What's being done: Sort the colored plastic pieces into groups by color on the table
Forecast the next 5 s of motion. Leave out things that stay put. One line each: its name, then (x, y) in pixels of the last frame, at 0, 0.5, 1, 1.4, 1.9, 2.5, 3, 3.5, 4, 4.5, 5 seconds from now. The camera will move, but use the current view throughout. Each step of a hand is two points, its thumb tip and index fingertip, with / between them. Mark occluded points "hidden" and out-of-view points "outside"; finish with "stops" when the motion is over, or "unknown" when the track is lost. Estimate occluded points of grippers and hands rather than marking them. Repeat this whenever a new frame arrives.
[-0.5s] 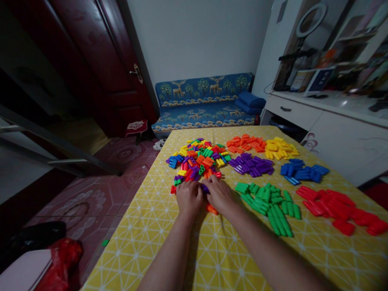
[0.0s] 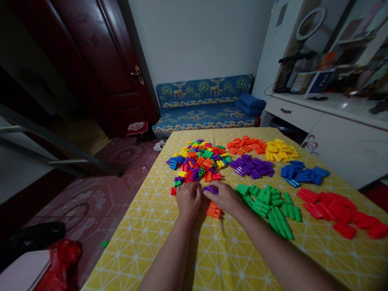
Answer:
purple plastic piece: (211, 190) (224, 179) (256, 161) hidden hidden hidden hidden hidden hidden hidden hidden
orange plastic pieces: (214, 211) (214, 211) (214, 211) (214, 202) (219, 192) (213, 195) (208, 197) (212, 190) (217, 197) (221, 192) (229, 191)
left hand: (197, 186)/(201, 185) (206, 189)/(208, 185) (203, 186)/(206, 184) (193, 183)/(197, 179) unknown
right hand: (207, 191)/(208, 189) (227, 173)/(221, 175) (248, 162)/(250, 157) (212, 208)/(208, 194) (216, 194)/(216, 181) (211, 199)/(210, 182) (206, 204)/(201, 188) (215, 201)/(214, 182) (213, 200)/(215, 182) (215, 194)/(215, 182) (221, 189)/(222, 181)

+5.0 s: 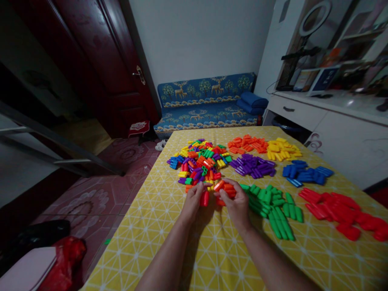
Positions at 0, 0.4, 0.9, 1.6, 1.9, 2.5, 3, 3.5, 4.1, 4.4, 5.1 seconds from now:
orange plastic pieces: (228, 191) (224, 184) (219, 192) (245, 150) (246, 141) hidden hidden hidden hidden hidden hidden
orange plastic piece: (221, 201) (221, 201) (221, 201) (221, 201) (221, 201) (221, 201) (221, 201) (221, 201) (223, 200) (216, 192) (218, 195)
orange plastic piece: hidden hidden (206, 183) (204, 182) (204, 182) (216, 174) hidden hidden hidden hidden hidden
red plastic piece: (205, 198) (205, 185) (205, 188) (206, 192) (206, 193) (210, 196) (208, 187) (221, 190) (233, 189) (285, 185) hidden
left hand: (202, 181)/(210, 185) (191, 176)/(203, 173) (209, 187)/(208, 178) (207, 181)/(208, 183) (205, 181)/(207, 180) (214, 187)/(215, 186) (214, 192)/(208, 176) (219, 195)/(213, 179) (227, 207)/(228, 198) (215, 194)/(219, 191) (214, 192)/(215, 187)
right hand: (220, 189)/(222, 181) (230, 182)/(226, 174) (218, 194)/(214, 178) (241, 153)/(246, 146) (240, 147)/(245, 137) (214, 177)/(215, 176) (228, 162)/(228, 154) (218, 192)/(220, 184) (232, 189)/(233, 183) (284, 185)/(288, 179) (242, 198)/(235, 186)

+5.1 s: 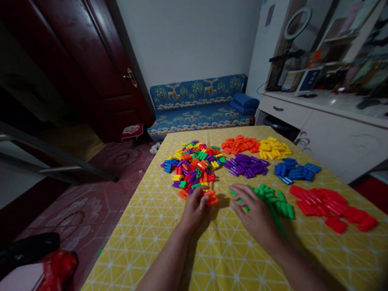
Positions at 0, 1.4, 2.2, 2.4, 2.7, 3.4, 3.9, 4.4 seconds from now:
orange plastic piece: (211, 198) (214, 207) (215, 203) (215, 202) (210, 204) stops
orange plastic piece: (183, 194) hidden (186, 199) (190, 198) (194, 196) (195, 193) (196, 191) (216, 187)
purple plastic piece: hidden (195, 192) hidden hidden hidden (223, 192) (249, 164) hidden
left hand: (208, 195)/(209, 189) (199, 195)/(191, 189) (191, 184)/(190, 186) (194, 183)/(196, 184) (192, 177)/(200, 178) (212, 191)/(210, 189) (191, 179)/(196, 176) (201, 187)/(205, 175)
right hand: (236, 199)/(229, 187) (213, 207)/(210, 198) (214, 202)/(212, 195) (215, 201)/(213, 194) (215, 202)/(210, 192) (224, 194)/(224, 185) (242, 169)/(245, 159) (215, 190)/(211, 185)

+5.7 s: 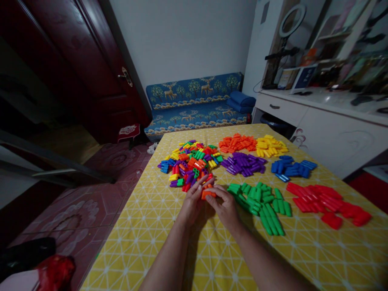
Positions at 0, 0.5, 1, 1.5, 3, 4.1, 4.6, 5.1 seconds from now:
orange plastic piece: (208, 193) (216, 187) (219, 181) (238, 138) hidden hidden hidden hidden
green plastic piece: hidden hidden hidden hidden hidden (203, 172) (243, 187) hidden
orange plastic piece: hidden hidden hidden hidden hidden (197, 186) (203, 190) (213, 192)
left hand: (203, 185)/(208, 176) (212, 195)/(217, 189) (209, 193)/(215, 189) (209, 192)/(214, 189) (193, 192)/(193, 179) (191, 188)/(192, 186) (196, 187)/(198, 185) (208, 190)/(211, 190)
right hand: (206, 195)/(204, 193) (220, 185)/(217, 184) (222, 180)/(219, 180) (234, 141)/(236, 137) (202, 191)/(196, 176) (211, 175)/(207, 173) (246, 183)/(245, 183) (212, 194)/(206, 185)

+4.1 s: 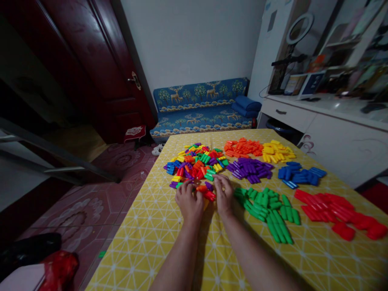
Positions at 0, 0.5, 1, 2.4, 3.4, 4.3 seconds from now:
green plastic piece: (210, 175) (249, 192) hidden hidden hidden hidden
orange plastic piece: (202, 189) (209, 193) (219, 195) (230, 188) hidden hidden
green plastic piece: hidden hidden hidden (213, 192) (212, 195) (205, 209)
left hand: (197, 191)/(198, 188) (203, 190)/(204, 188) (215, 193)/(217, 193) (211, 189)/(214, 192) (198, 188)/(201, 182) (199, 185)/(196, 179)
right hand: (218, 179)/(214, 177) (253, 189)/(252, 188) (218, 198)/(212, 188) (232, 188)/(231, 184) (213, 197)/(208, 192) (210, 196)/(211, 182)

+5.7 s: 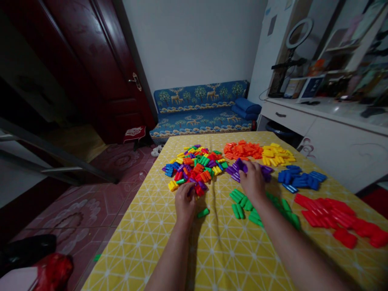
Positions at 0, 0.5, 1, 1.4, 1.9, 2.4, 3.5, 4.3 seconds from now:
purple plastic piece: hidden hidden (210, 197) (207, 196) (210, 194) (208, 194) (269, 164) hidden
left hand: (192, 190)/(196, 185) (191, 194)/(194, 178) (192, 194)/(193, 185) (196, 198)/(198, 186) (199, 199)/(199, 189) (199, 193)/(197, 186) (189, 190)/(192, 185) (191, 192)/(191, 188)
right hand: (239, 171)/(237, 163) (205, 199)/(199, 194) (209, 199)/(206, 195) (208, 202)/(204, 191) (209, 199)/(209, 187) (208, 197)/(208, 193) (262, 161)/(263, 160) (202, 194)/(198, 184)

